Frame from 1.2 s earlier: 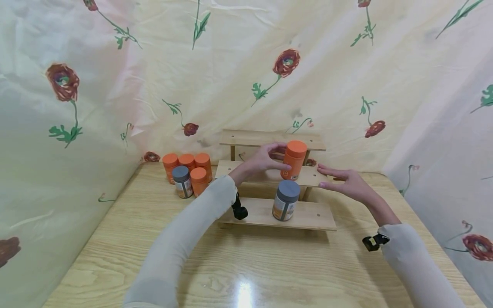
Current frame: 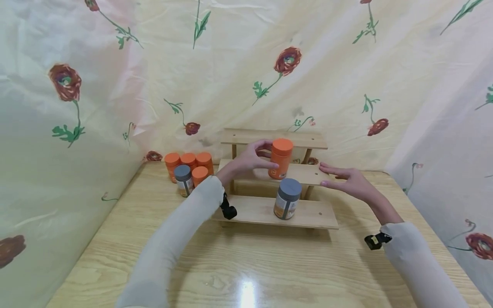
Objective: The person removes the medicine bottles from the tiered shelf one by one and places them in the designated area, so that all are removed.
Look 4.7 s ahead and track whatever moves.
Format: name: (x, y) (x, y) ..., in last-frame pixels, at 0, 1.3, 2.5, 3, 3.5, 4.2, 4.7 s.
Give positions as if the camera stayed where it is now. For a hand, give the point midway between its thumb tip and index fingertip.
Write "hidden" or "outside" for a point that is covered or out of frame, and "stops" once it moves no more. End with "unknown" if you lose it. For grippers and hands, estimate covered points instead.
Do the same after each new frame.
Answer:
orange medicine bottle: (280, 159) (234, 153) (185, 148) (170, 152) (159, 157) (159, 167) (163, 173)
left hand: (286, 155) (238, 150) (191, 146) (177, 150) (165, 154) (164, 165) (169, 170)

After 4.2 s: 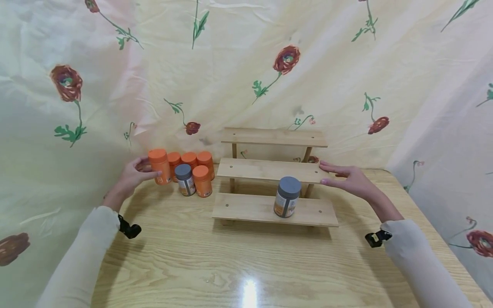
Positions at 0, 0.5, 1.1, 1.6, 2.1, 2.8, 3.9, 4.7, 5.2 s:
orange medicine bottle: (160, 166) (164, 172) (165, 176) stops
left hand: (165, 164) (170, 170) (172, 172) (171, 174) (172, 175) (172, 176) (173, 173) (170, 152) (204, 149)

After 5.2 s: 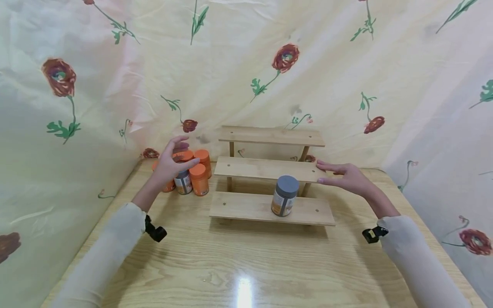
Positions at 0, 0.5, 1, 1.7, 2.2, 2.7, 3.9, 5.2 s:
gray-capped medicine bottle: (284, 196) (284, 196) (284, 196) (284, 196) (284, 195) (285, 196) (282, 195) (255, 183)
left hand: (201, 148) (240, 159) (269, 169) (291, 186) (292, 190) (292, 190) (290, 190) (262, 176)

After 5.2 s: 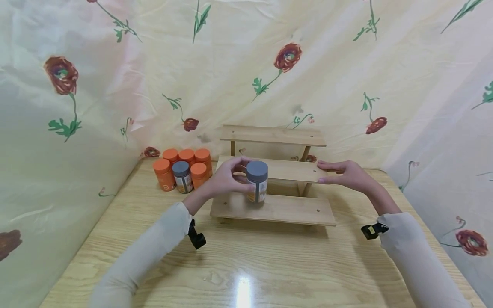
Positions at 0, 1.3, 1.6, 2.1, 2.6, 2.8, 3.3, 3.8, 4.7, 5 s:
gray-capped medicine bottle: (257, 182) (204, 169) (202, 172) (201, 181) (199, 185) (200, 187) (199, 190) (199, 193) stops
left hand: (263, 175) (211, 163) (208, 166) (206, 175) (206, 180) (205, 182) (205, 184) (204, 187) stops

